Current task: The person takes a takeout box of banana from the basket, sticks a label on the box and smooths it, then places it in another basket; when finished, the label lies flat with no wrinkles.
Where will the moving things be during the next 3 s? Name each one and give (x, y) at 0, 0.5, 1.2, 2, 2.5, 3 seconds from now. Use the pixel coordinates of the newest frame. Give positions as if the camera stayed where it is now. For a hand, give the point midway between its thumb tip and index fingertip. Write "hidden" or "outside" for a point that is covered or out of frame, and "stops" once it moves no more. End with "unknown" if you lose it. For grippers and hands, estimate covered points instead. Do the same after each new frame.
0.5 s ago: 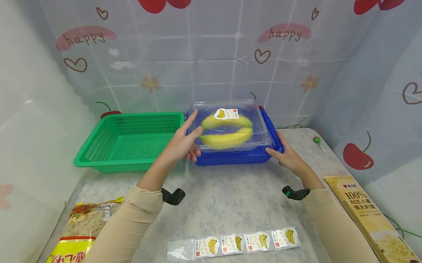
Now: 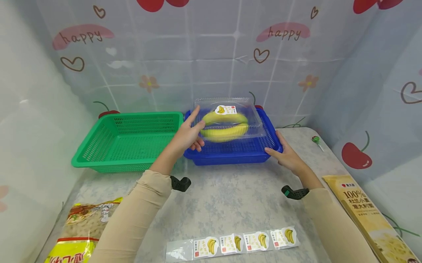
clear plastic takeout box of bananas: (228, 121) (227, 126) (226, 132) stops
left hand: (204, 113) (208, 117) (210, 123) (208, 126) stops

